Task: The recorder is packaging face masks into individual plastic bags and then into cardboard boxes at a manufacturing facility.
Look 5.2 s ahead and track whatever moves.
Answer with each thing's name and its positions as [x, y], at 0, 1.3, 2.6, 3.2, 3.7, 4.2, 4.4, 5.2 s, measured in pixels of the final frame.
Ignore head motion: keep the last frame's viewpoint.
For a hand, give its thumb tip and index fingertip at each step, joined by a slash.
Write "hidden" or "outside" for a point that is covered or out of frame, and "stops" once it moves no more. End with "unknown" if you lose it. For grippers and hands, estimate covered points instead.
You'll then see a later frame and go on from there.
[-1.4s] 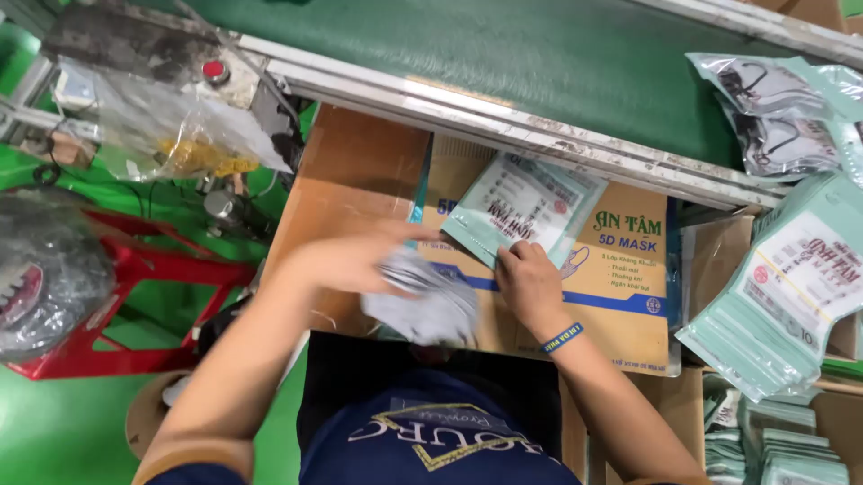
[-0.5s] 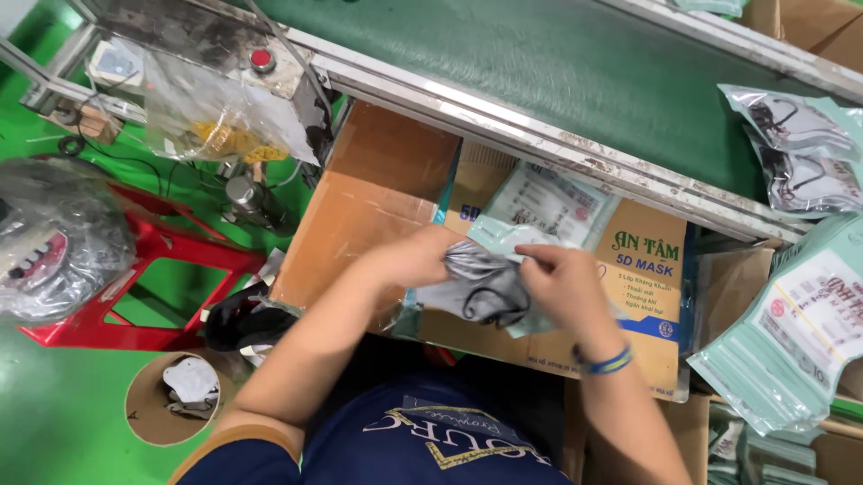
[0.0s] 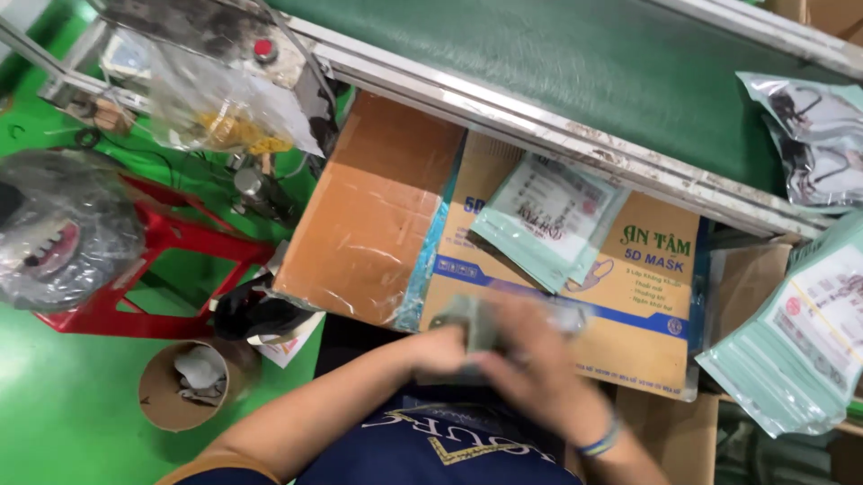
stack of grey face masks: [499, 330] [626, 232] [826, 119] stops
mint-green plastic mask bag: [519, 330] [639, 195] [830, 107] stops
stack of grey face masks: hidden outside outside [530, 246] [473, 293] [478, 306] [488, 296] [486, 327]
left hand: [493, 359]/[500, 321] [450, 257]/[458, 237] outside [482, 264]/[489, 155] [464, 314]/[476, 252] [470, 315]/[477, 269] [475, 305]/[482, 258] [471, 331]/[477, 293]
right hand: [472, 360]/[469, 301] [686, 209]/[692, 193] [573, 297]/[573, 295] [529, 287]/[545, 258] [475, 308]/[489, 260] [487, 314]/[508, 301] [486, 313]/[504, 268] [514, 283]/[518, 275]

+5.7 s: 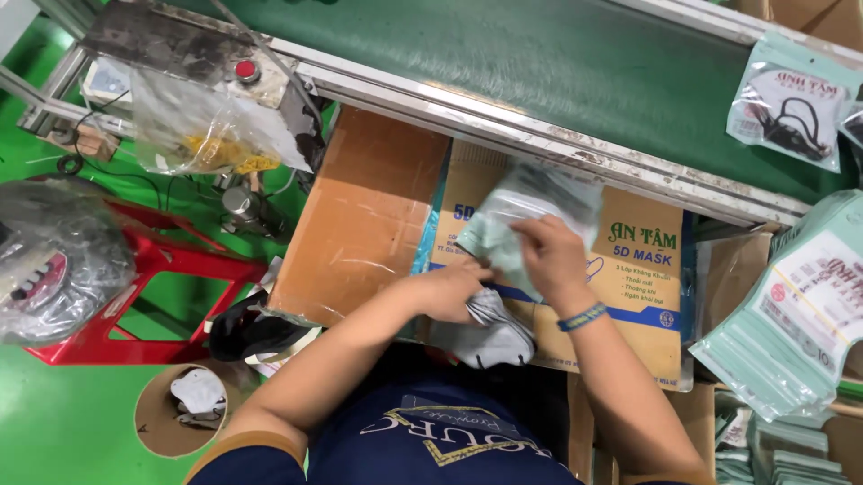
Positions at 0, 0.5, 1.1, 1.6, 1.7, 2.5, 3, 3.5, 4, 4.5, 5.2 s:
stack of grey face masks: [488, 331] [474, 264] [512, 370] [515, 365] [510, 363] [758, 128] stops
mint-green plastic mask bag: [529, 226] [554, 269] [510, 363] [514, 357] [512, 355] [769, 132] stops
stack of grey face masks: hidden hidden hidden hidden hidden outside outside outside outside outside [477, 268]
mint-green plastic mask bag: hidden [529, 222] [529, 222] [529, 222] [529, 222] [529, 222] [526, 203] [510, 200] [530, 227] [535, 230] [535, 222]
left hand: [479, 331]/[488, 300] [481, 263]/[477, 255] [500, 372]/[488, 365] [489, 337]/[488, 328] [483, 336]/[470, 328] [467, 275]/[462, 235] [495, 252]/[490, 208] [467, 239]/[453, 199] [408, 71]/outside outside [462, 308]/[470, 235]
right hand: [523, 238]/[514, 226] [479, 287]/[487, 247] [506, 362]/[511, 343] [535, 334]/[526, 322] [560, 333]/[540, 321] [577, 245]/[616, 209] [531, 259]/[563, 232] [513, 260]/[536, 236] [544, 273]/[566, 249] [552, 276]/[574, 251] [477, 286]/[497, 248]

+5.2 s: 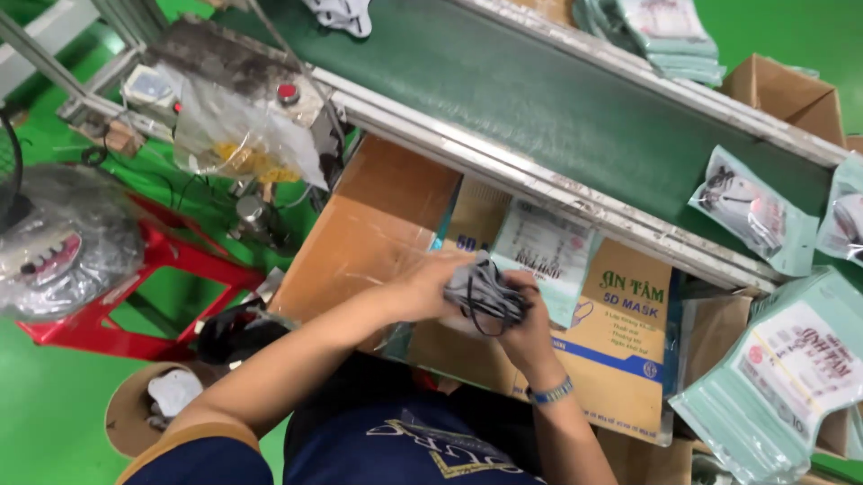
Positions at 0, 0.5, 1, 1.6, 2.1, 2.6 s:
stack of grey face masks: [483, 294] [469, 332] [498, 357] [471, 387] [470, 396] [477, 390]
mint-green plastic mask bag: [543, 256] [543, 256] [543, 256] [531, 270] [523, 268] [525, 289]
left hand: [463, 330]/[479, 263] [454, 336]/[471, 286] [472, 371]/[489, 334] [462, 385]/[483, 348] [454, 387]/[461, 369] [442, 376]/[472, 364]
right hand: [479, 312]/[502, 278] [473, 345]/[479, 313] [460, 384]/[470, 358] [501, 335]/[506, 318] [510, 329]/[516, 327] [519, 299]/[505, 284]

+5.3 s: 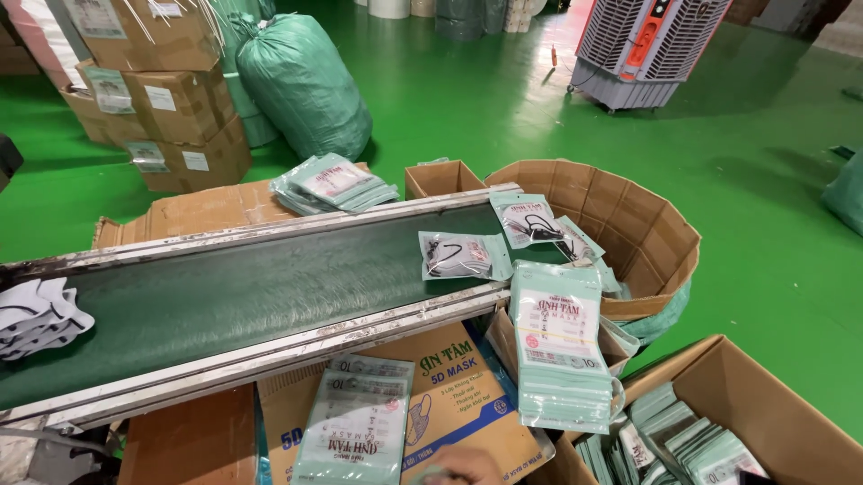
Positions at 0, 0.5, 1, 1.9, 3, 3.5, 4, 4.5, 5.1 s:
stack of grey face masks: hidden hidden [415, 300] [410, 229] stops
mint-green plastic mask bag: [434, 477] [424, 368] [416, 278] [420, 226] stops
stack of grey face masks: [40, 317] [40, 317] [40, 317] [190, 259] outside outside outside outside [329, 473]
mint-green plastic mask bag: [356, 420] [356, 420] [356, 420] [393, 420] [346, 404] [346, 404] [366, 396] [360, 392] [395, 423]
right hand: outside/[430, 482] outside [450, 318]/[460, 315] [438, 398]/[436, 377] outside/[316, 463] outside [384, 462]/[385, 458] [368, 439]/[350, 423] [347, 464]/[334, 430]

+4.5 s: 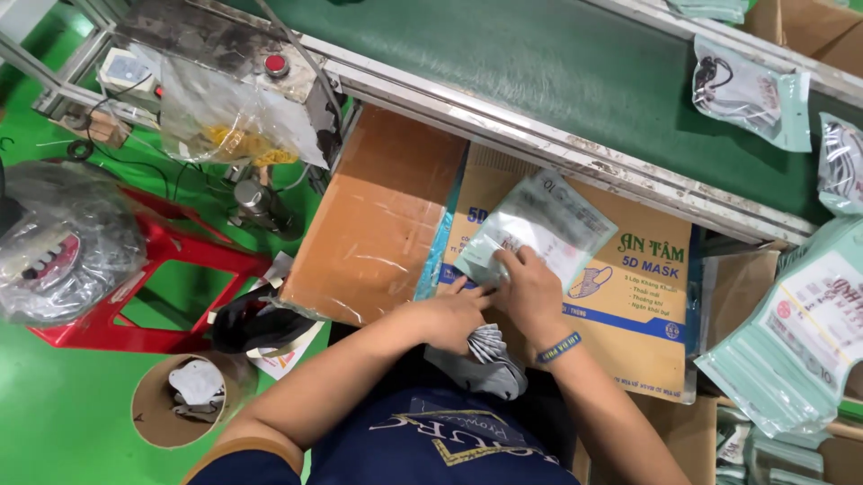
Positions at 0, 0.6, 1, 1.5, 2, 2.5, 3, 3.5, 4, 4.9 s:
stack of grey face masks: [483, 361] [472, 285] [487, 348] [504, 362] [508, 378] [763, 142] stops
mint-green plastic mask bag: [533, 236] [556, 291] [502, 343] [504, 351] [508, 369] [769, 136] stops
stack of grey face masks: hidden hidden hidden hidden outside outside outside outside [403, 18] [525, 245]
mint-green plastic mask bag: hidden [539, 256] [539, 256] [539, 256] [539, 256] [539, 256] [589, 267] [589, 276] [584, 283] [603, 262]
left hand: [477, 362]/[490, 331] [471, 279]/[482, 262] [499, 371]/[515, 350] [499, 339]/[502, 305] [483, 350]/[467, 336] [462, 270]/[463, 242] [477, 316]/[477, 272] [471, 310]/[473, 267] [422, 62]/outside [480, 277]/[477, 191]
right hand: [511, 276]/[505, 254] [497, 290]/[503, 256] [475, 377]/[477, 334] [525, 335]/[521, 328] [552, 346]/[544, 335] [757, 156]/[773, 136] [549, 313]/[548, 295] [532, 328]/[540, 315] [534, 327]/[538, 321] [523, 280]/[533, 252]

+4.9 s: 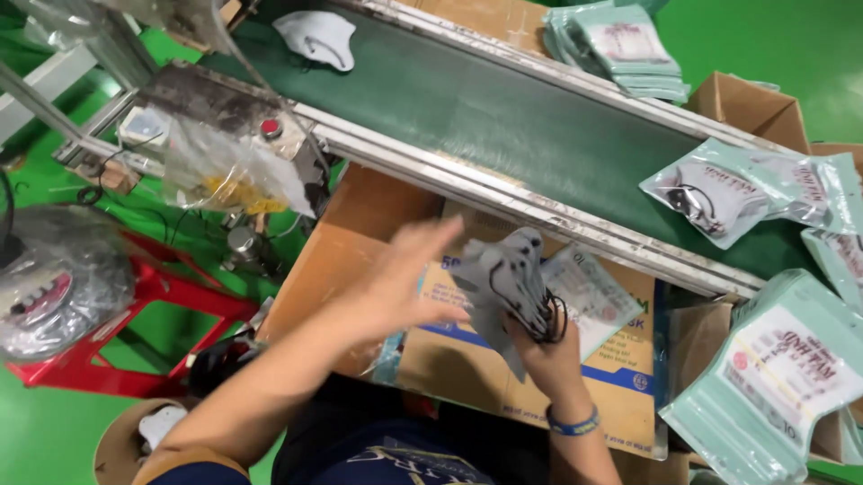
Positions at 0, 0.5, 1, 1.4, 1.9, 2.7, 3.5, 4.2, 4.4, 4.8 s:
stack of grey face masks: [510, 286] [457, 315] [457, 324] [460, 340] [487, 361] [507, 400] [505, 318] [516, 392] [523, 402] [678, 250]
mint-green plastic mask bag: [589, 296] [589, 296] [589, 296] [589, 296] [589, 296] [565, 297] [507, 315] [516, 382] [525, 392] [670, 226]
left hand: [467, 311]/[468, 233] [444, 344]/[462, 277] [438, 355]/[449, 295] [450, 351]/[458, 303] [455, 367]/[473, 331] [501, 399]/[508, 373] [486, 333]/[498, 329] [513, 366]/[513, 336] [504, 376]/[502, 365] [473, 308]/[477, 261]
right hand: [509, 322]/[519, 296] [460, 368]/[487, 294] [466, 357]/[473, 319] [465, 355]/[472, 318] [500, 360]/[511, 328] [551, 323]/[552, 306] [478, 357]/[481, 319] [536, 373]/[529, 363] [549, 382]/[543, 374] [754, 224]/[780, 240]

